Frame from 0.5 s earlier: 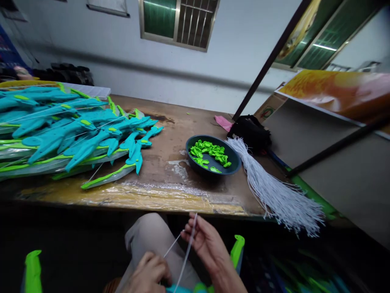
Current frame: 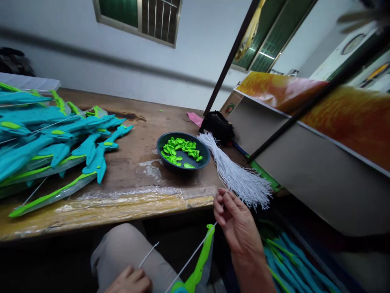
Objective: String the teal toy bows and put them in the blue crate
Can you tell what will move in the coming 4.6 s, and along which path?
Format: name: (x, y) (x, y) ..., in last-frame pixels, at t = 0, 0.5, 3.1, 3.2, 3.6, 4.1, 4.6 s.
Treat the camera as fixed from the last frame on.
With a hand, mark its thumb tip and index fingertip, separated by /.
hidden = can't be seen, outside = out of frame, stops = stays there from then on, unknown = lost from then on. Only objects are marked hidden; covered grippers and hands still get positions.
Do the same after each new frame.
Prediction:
teal toy bow with green tips: (178, 282) (200, 266) hidden hidden hidden hidden hidden
white bowstring: (194, 255) (312, 195) outside outside hidden hidden hidden
right hand: (224, 194)/(219, 190) (308, 207)/(307, 201) unknown

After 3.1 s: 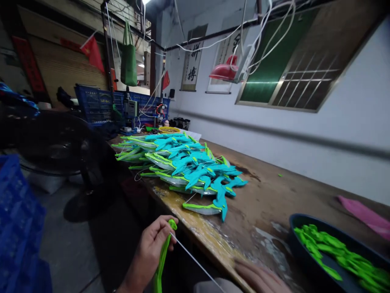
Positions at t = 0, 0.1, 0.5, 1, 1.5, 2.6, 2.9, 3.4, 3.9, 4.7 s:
teal toy bow with green tips: (161, 262) (164, 267) (141, 276) outside (136, 253) (171, 254) (176, 260) (185, 271) (189, 276) hidden
white bowstring: (196, 262) (185, 251) (169, 241) (146, 256) (139, 252) (186, 249) (188, 236) (207, 268) (205, 256) (209, 256)
left hand: (171, 225)/(175, 231) (173, 230)/(175, 244) (147, 235)/(151, 232) (127, 240)/(136, 242) (127, 243)/(133, 244) (177, 228)/(184, 228) (188, 240)/(187, 252) (204, 242)/(200, 258) (207, 244)/(199, 259) (213, 251)/(207, 266)

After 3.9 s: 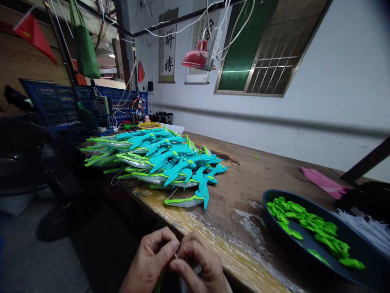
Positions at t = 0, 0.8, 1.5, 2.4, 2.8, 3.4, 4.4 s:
teal toy bow with green tips: (160, 282) hidden hidden hidden hidden outside outside
white bowstring: (177, 256) (180, 254) hidden (189, 253) (189, 252) (189, 254) (184, 273)
left hand: (178, 242)/(171, 259) (182, 250)/(179, 264) (184, 247)/(177, 269) (186, 247)/(179, 268) (188, 251)/(181, 268) (186, 249)/(180, 268) (169, 229)/(168, 243)
right hand: (173, 261)/(180, 268) (181, 261)/(187, 257) (193, 259)/(191, 269) (196, 256)/(188, 257) (197, 255)/(193, 264) (192, 258)/(186, 253) (208, 256)/(216, 266)

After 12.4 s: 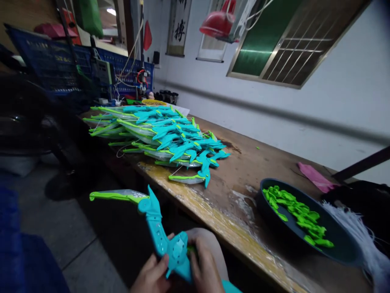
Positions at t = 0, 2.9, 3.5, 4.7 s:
teal toy bow with green tips: (177, 255) (173, 173) (187, 198) (198, 203)
small green plastic clip: hidden hidden (197, 201) (204, 208)

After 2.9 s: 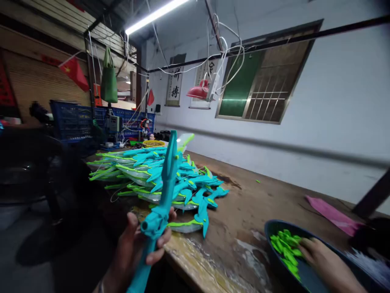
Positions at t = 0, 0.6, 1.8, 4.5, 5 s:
teal toy bow with green tips: (155, 224) (169, 253) (174, 260) hidden outside
small green plastic clip: hidden (179, 257) (184, 267) hidden hidden
left hand: (135, 211)/(170, 217) (156, 235)/(185, 260) (188, 276)/(192, 275) unknown

